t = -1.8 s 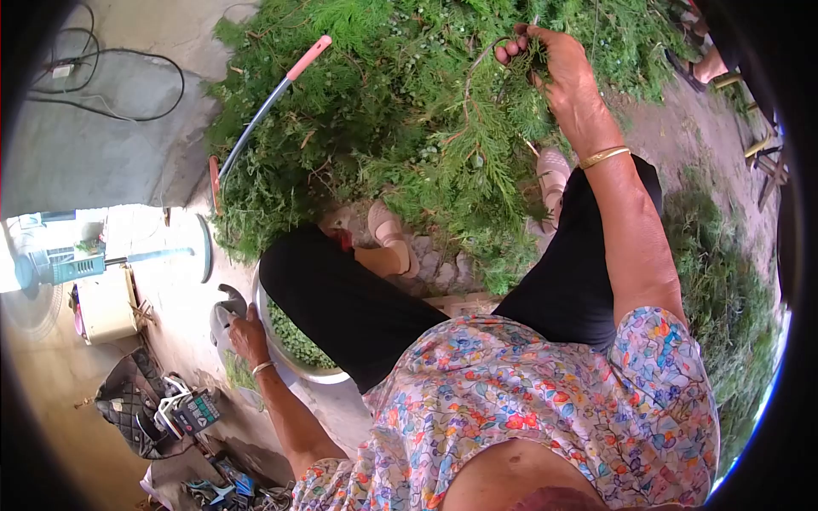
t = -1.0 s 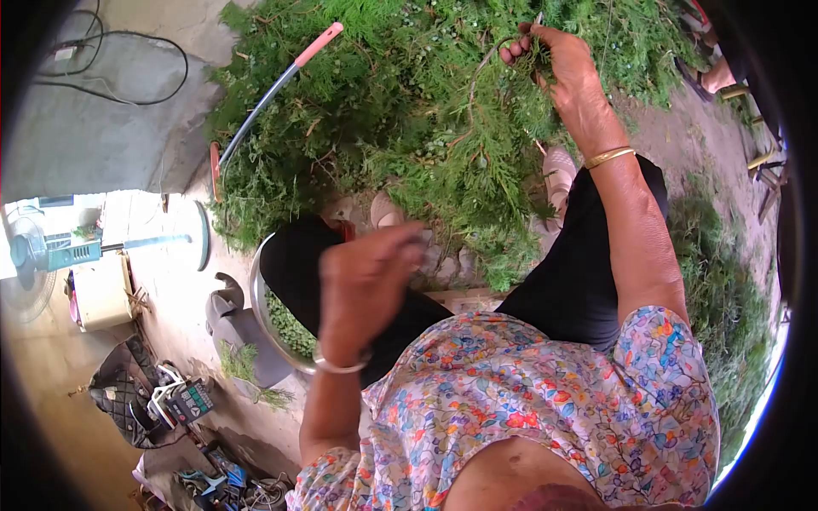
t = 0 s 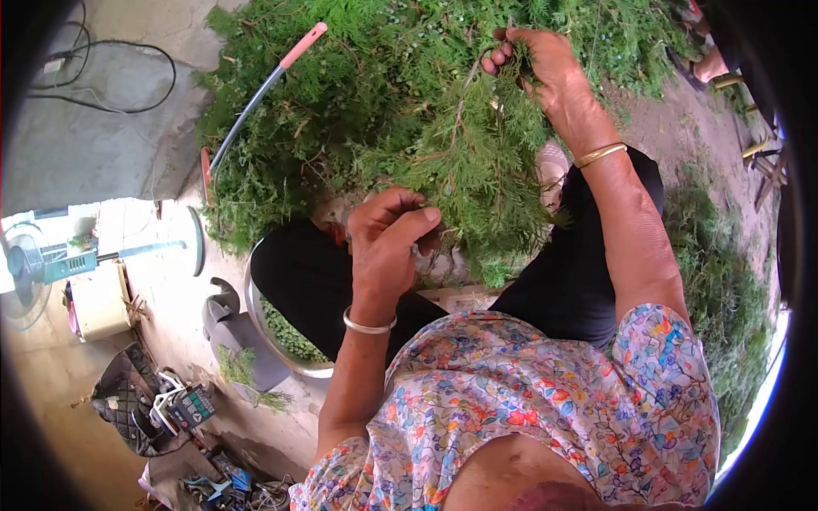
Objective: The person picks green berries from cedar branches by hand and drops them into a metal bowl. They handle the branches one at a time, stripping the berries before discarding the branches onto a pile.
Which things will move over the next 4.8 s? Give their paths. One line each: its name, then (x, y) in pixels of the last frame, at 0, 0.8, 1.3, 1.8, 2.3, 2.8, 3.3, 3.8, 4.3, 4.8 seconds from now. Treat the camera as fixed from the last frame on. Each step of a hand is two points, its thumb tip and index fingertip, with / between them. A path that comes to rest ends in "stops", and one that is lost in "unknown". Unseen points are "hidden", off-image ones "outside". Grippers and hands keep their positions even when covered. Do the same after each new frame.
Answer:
leafy cedar branch: (478, 147) (476, 133) (487, 151) (490, 124) (485, 139) (493, 151) (482, 112) (483, 113) (481, 115) (423, 195)
left hand: (429, 213)/(429, 217) (469, 186)/(463, 179) (444, 212)/(443, 214) (437, 247)/(444, 255) (476, 189)/(461, 180) (465, 197)/(462, 195) (277, 286)/(291, 287) (259, 324)/(243, 323) (441, 280)/(455, 258) (418, 222)/(422, 210)
right hand: (509, 28)/(498, 34) (515, 19)/(501, 24) (507, 26)/(496, 34) (521, 19)/(510, 24) (505, 22)/(497, 28) (507, 25)/(499, 31) (549, 22)/(534, 24) (535, 24)/(528, 28) (560, 26)/(536, 28) (588, 177)/(570, 184)

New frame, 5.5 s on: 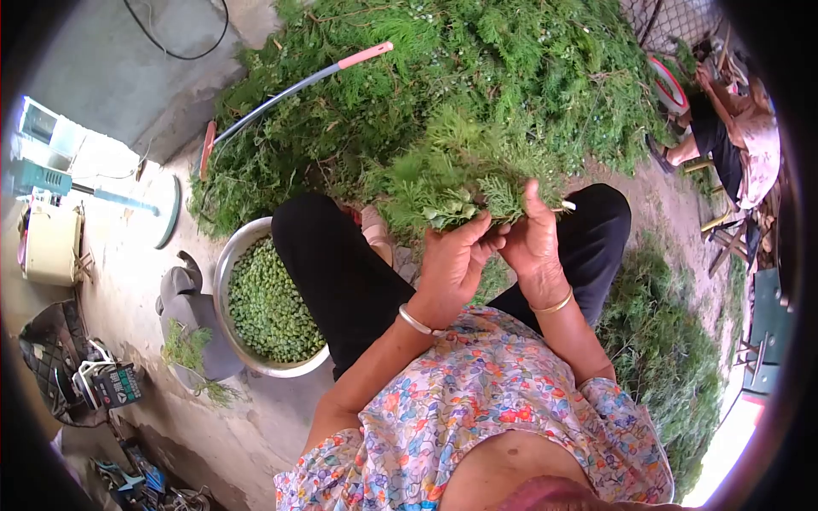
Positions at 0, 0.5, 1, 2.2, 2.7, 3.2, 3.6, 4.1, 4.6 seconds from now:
leafy cedar branch: (470, 185) (509, 140) (506, 155) (495, 162) (493, 169) (495, 163) (495, 155) (496, 168) (495, 162)
left hand: (486, 219)/(481, 198) (443, 237)/(440, 225) (504, 229)/(483, 200) (480, 231)/(481, 226) (499, 223)/(486, 232) (482, 254)/(488, 266) (478, 239)/(480, 238) (494, 219)/(490, 222) (493, 230)/(488, 222)
right hand: (533, 181)/(500, 181) (549, 143)/(529, 142) (539, 153)/(528, 148) (532, 159)/(518, 156) (525, 162)/(514, 158) (538, 161)/(526, 155) (531, 168)/(522, 155) stops

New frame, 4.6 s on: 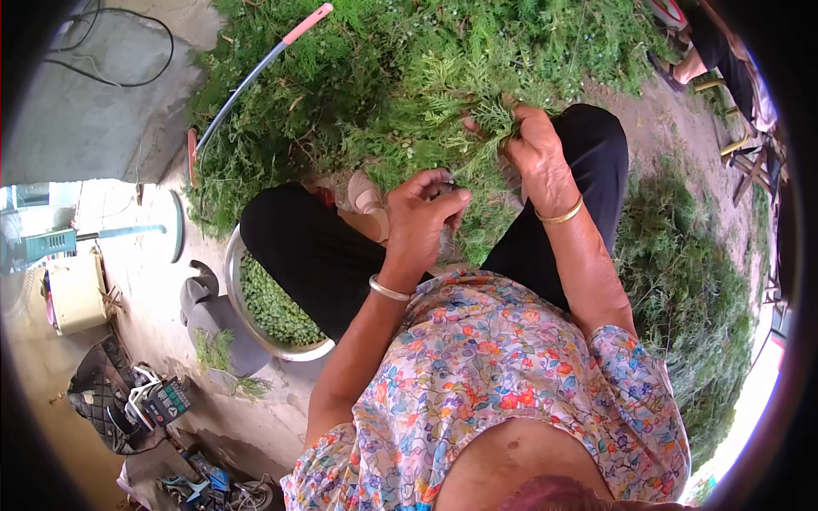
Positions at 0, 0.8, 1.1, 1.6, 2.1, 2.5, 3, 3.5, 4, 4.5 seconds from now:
leafy cedar branch: (463, 105) (460, 114) (455, 123) (453, 129) (465, 104) (459, 115) (456, 114) (454, 115) (717, 136) hidden
left hand: (463, 190)/(459, 181) (454, 176)/(467, 181) (468, 194)/(470, 184) (483, 203)/(483, 216) (440, 199)/(450, 197) (473, 180)/(474, 183) (232, 265)/(238, 251) (247, 324)/(251, 320) (206, 212)/(208, 206) (355, 103)/(355, 103)
right hand: (504, 106)/(492, 89) (501, 102)/(487, 93) (496, 108)/(485, 93) (499, 110)/(492, 99) (504, 101)/(492, 88) (499, 95)/(484, 95) (508, 97)/(481, 89) (494, 95)/(475, 97) (753, 174)/(746, 155) (719, 216)/(711, 209)

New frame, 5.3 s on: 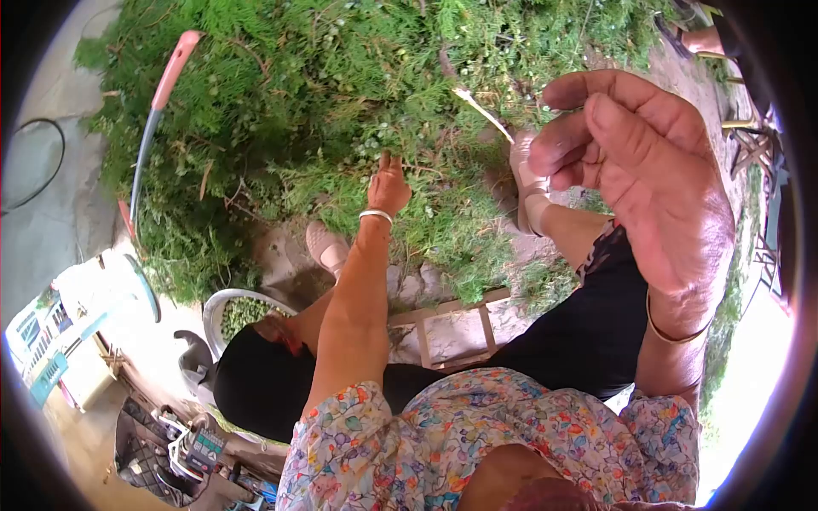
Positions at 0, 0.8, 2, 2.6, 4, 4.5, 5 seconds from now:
forked cedar sprig with berry clusters: (387, 141) (366, 150) (394, 57) (392, 38) (425, 17) outside (396, 33)
small handful of green berries: hidden hidden hidden hidden hidden (259, 294) (288, 321)
left hand: (403, 183)/(395, 156) (355, 186)/(350, 171) (181, 244)/(194, 231) (289, 230)/(300, 226) (407, 298)/(404, 303) (218, 256)/(259, 253) (333, 231)/(343, 204)
right hand: (599, 90)/(549, 97) (499, 124)/(501, 156) (414, 53)/(418, 71) (376, 66)/(394, 82) (438, 10)/(456, 31) outside/(472, 2) (388, 76)/(397, 109)

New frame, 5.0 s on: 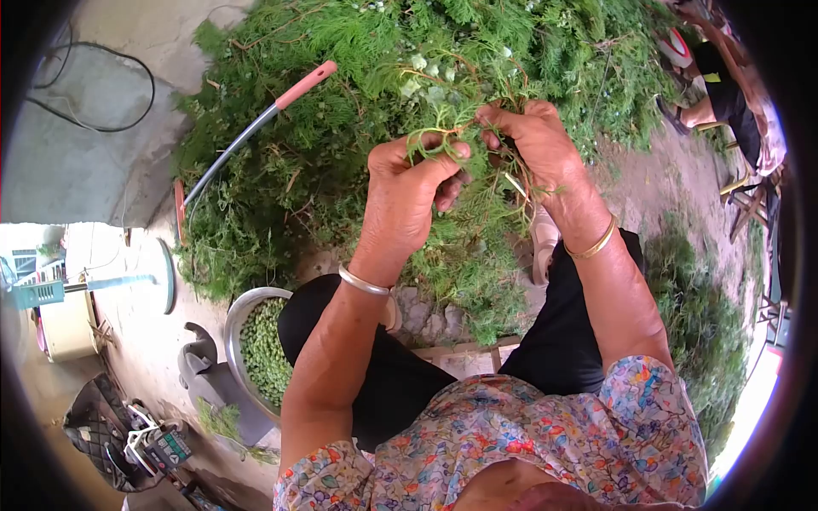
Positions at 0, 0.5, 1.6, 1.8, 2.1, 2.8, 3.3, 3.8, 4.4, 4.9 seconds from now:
forked cedar sprig with berry clusters: (463, 109) (525, 79) (502, 88) (534, 57) (498, 62) (424, 81) (416, 88) (415, 110) (398, 124) (397, 142)
small handful of green berries: (425, 195) (442, 208) (473, 221) (477, 257) (340, 198) hidden hidden hidden hidden hidden
cluster of green berries: hidden hidden hidden hidden (488, 24) (409, 130) (401, 132) (409, 158) (403, 177) (409, 204)
left hand: (463, 153)/(466, 146) (433, 209)/(455, 186) (483, 199)/(488, 207) (492, 237)/(497, 247) (324, 174)/(342, 181) (252, 347)/(243, 340) (372, 125)/(399, 129) (390, 119)/(417, 121) (396, 143)/(418, 142) (412, 185)/(421, 185)
right hand: (483, 112)/(484, 125) (550, 79)/(542, 75) (520, 84)/(512, 82) (558, 71)/(546, 61) (540, 54)/(531, 70) (464, 111)/(465, 102) (456, 125)/(456, 122) (459, 137)/(452, 133) (456, 143)/(471, 144) (470, 149)/(482, 146)

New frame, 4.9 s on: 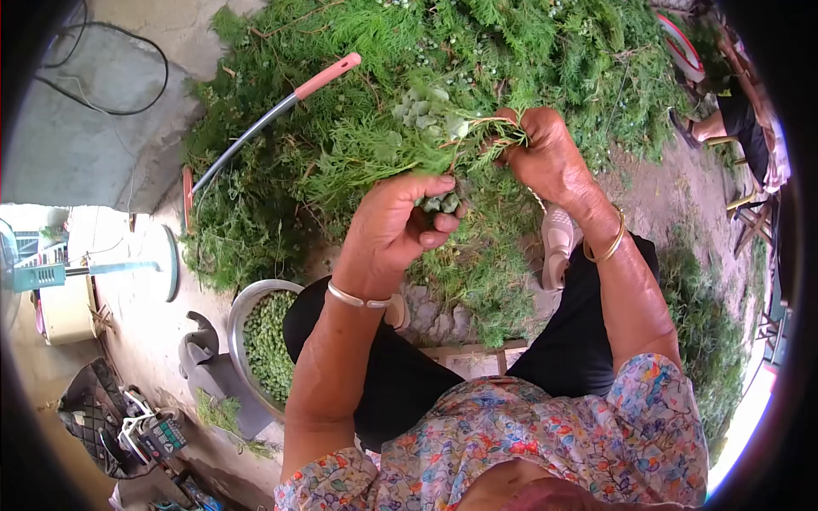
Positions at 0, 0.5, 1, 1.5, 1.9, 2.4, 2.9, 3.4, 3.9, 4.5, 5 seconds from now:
forked cedar sprig with berry clusters: (428, 138) (477, 77) (436, 65) (433, 107) (440, 117) (440, 125) (464, 85) (451, 113) (448, 135) (464, 181) (462, 152)
cluster of green berries: (438, 202) (413, 241) (385, 189) (373, 182) (365, 178) (369, 180) (209, 247) hidden hidden hidden hidden
left hand: (443, 183)/(451, 183) (421, 203)/(436, 225) (359, 148)/(393, 158) (363, 146)/(351, 136) (367, 140)/(371, 152) (373, 152)/(373, 144) (192, 228)/(199, 220) (268, 344)/(245, 341) (402, 130)/(401, 115) (461, 197)/(464, 154) (412, 176)/(414, 168)
right hand: (499, 150)/(511, 149) (548, 110)/(533, 91) (502, 97)/(519, 92) (487, 126)/(504, 134) (503, 156)/(514, 145) (511, 148)/(503, 138) (523, 125)/(522, 111) (522, 103)/(518, 124) (496, 156)/(480, 136) (511, 174)/(484, 147) (515, 147)/(499, 136)

